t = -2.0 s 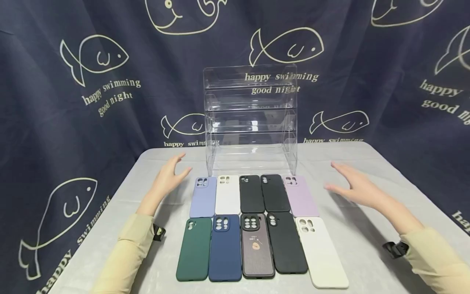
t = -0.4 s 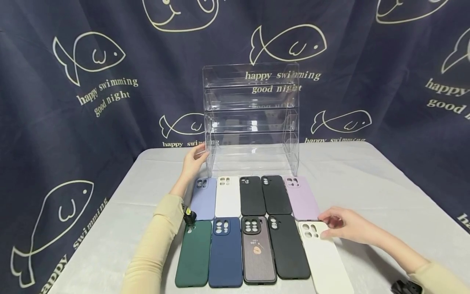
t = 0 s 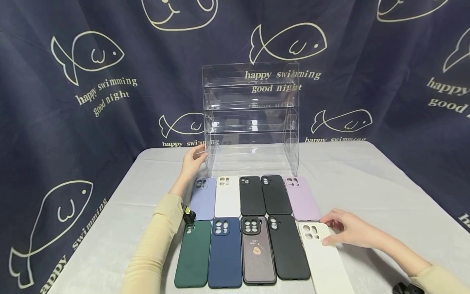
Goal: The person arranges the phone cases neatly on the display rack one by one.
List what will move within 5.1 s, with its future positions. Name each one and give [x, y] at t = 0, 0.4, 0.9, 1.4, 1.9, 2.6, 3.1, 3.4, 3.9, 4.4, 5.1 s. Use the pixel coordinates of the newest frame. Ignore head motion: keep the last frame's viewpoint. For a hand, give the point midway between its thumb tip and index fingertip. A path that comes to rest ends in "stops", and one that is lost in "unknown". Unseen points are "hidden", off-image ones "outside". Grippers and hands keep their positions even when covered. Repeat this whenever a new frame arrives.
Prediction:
cream white phone case: [325, 259] [327, 260] [326, 253] [324, 233] [316, 197] [309, 148] [300, 117] [294, 100] [287, 77] [281, 61] [272, 45]
right hand: [328, 234] [332, 237] [331, 222] [331, 204] [330, 172] [327, 124] [318, 92] [313, 75] [309, 53] [302, 37] [293, 21]

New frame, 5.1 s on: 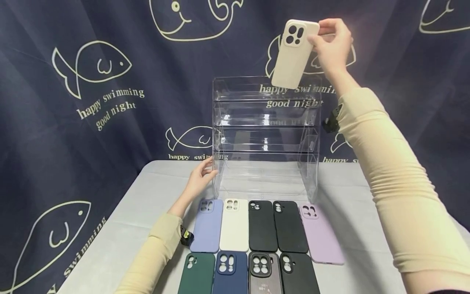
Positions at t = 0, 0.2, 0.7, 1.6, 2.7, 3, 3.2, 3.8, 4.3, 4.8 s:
cream white phone case: [295, 55] [292, 57] [287, 68] stops
right hand: [319, 29] [317, 32] [307, 41] [314, 55] [325, 87] [328, 104] [328, 116] [322, 160] [314, 199] [312, 224]

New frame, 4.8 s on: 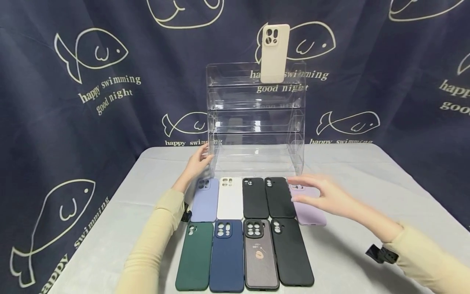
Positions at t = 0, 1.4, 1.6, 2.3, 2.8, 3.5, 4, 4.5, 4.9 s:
black phone case: [292, 252] [294, 255] [294, 257] [296, 259] [297, 252] [299, 236] [297, 203] [297, 190] [296, 179]
right hand: [295, 190] [296, 228] [296, 229] [301, 240] [306, 230] [306, 210] [311, 180] [312, 166] [312, 156]

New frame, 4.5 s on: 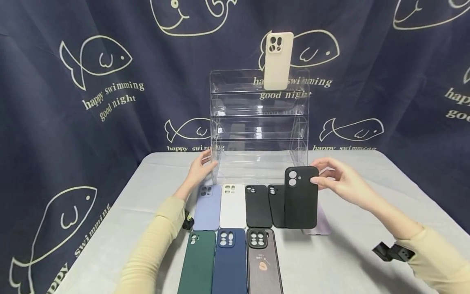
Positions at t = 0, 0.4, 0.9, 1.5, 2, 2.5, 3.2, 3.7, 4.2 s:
black phone case: [301, 198] [299, 187] [299, 175] [303, 156] [294, 121] [281, 93] [263, 71] [255, 60] [251, 52]
right hand: [317, 174] [316, 164] [317, 152] [321, 131] [314, 98] [301, 70] [280, 47] [270, 35] [266, 28]

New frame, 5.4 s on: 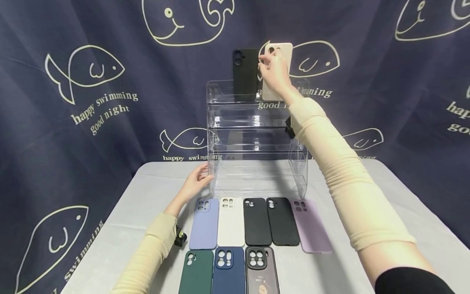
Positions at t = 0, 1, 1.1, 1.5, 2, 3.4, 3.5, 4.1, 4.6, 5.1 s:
right hand: [264, 59] [289, 84] [292, 86] [297, 98] [300, 116] [289, 195] [286, 200] [274, 229] [269, 247] [270, 255]

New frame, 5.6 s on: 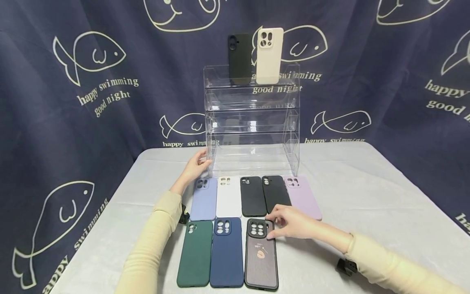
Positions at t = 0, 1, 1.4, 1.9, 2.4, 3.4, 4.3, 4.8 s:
brown phone case with cartoon print: [261, 253] [264, 239] [265, 233] [269, 228] [272, 208] [277, 154] [282, 105] [283, 84]
right hand: [271, 229] [277, 216] [273, 205] [278, 199] [285, 184] [296, 130] [302, 80] [303, 60]

